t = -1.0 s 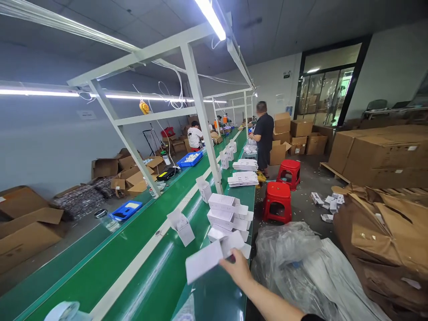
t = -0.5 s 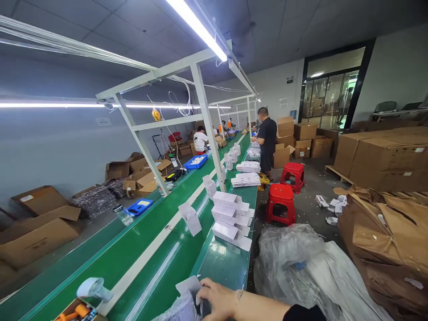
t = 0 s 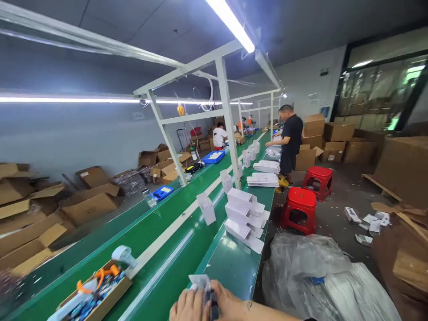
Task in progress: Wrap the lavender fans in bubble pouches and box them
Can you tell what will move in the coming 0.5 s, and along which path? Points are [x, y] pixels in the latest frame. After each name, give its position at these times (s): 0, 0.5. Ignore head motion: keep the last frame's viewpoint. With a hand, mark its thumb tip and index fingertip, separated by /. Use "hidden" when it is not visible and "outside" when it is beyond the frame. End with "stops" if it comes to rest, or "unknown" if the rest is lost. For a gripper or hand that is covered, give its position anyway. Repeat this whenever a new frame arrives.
white carton box: [197, 259] [192, 246]

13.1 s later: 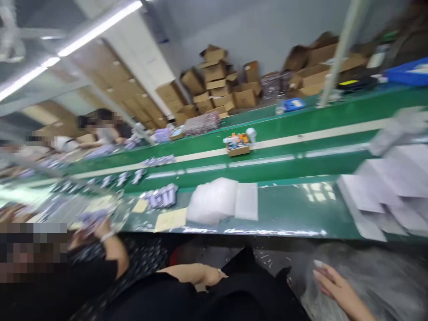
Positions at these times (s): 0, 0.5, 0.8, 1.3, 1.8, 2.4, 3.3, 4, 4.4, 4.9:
lavender handheld fan: [171, 194] [171, 194] [169, 193] [215, 189] [267, 214] [256, 221] [259, 227] [268, 233] [265, 213] [286, 218]
clear bubble pouch: [247, 202] [247, 202] [247, 202] [247, 202] [247, 202] [240, 197] [254, 198] [267, 215] [265, 214] [285, 218]
right hand: [314, 270]/[314, 264] [218, 231]/[221, 228] unknown

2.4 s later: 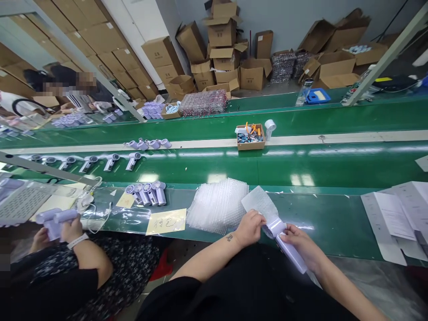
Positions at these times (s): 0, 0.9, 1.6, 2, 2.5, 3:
lavender handheld fan: [287, 245] [292, 253] [301, 261] [310, 244] [307, 232] [283, 211]
clear bubble pouch: [261, 207] [280, 210] [295, 235] [304, 242] [304, 230] [284, 208]
white carton box: [380, 226] [380, 226] [380, 226] [380, 226] [380, 226] [333, 210]
left hand: [264, 222]/[266, 225] [281, 225]/[279, 225] [294, 243]/[294, 245] [309, 235]/[304, 227] [300, 241]/[311, 221] [295, 209]/[290, 198]
right hand: [281, 237]/[279, 229] [292, 239]/[296, 240] [313, 253]/[319, 256] [342, 243]/[343, 249] [349, 230]/[356, 235] [351, 228]/[354, 228]

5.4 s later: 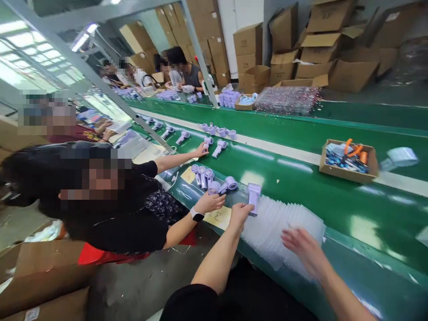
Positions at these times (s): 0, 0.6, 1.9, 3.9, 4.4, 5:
clear bubble pouch: [308, 228] [321, 243] outside hidden outside outside
white carton box: outside outside outside outside [382, 287] [384, 285]
right hand: [293, 231]/[290, 229] [395, 310]/[379, 293] outside unknown

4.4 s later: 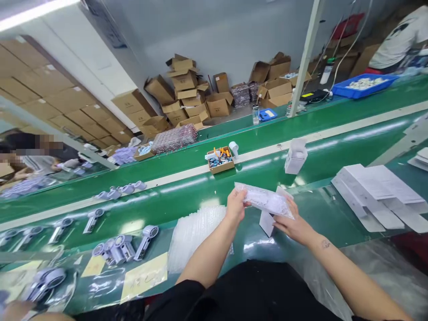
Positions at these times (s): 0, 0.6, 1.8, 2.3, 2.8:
lavender handheld fan: [264, 200] [271, 210] hidden hidden hidden
clear bubble pouch: [263, 199] [268, 208] hidden hidden hidden
white carton box: [272, 218] [275, 218] [278, 175] hidden hidden
lavender handheld fan: [146, 241] [146, 241] [146, 241] [146, 241] [155, 235]
left hand: [248, 191]/[245, 190] [263, 203]/[257, 196] [265, 229]/[262, 218] [160, 257]/[166, 248] [158, 239]/[158, 244]
right hand: [278, 222]/[276, 221] [280, 231]/[278, 225] [280, 182]/[286, 166] unknown

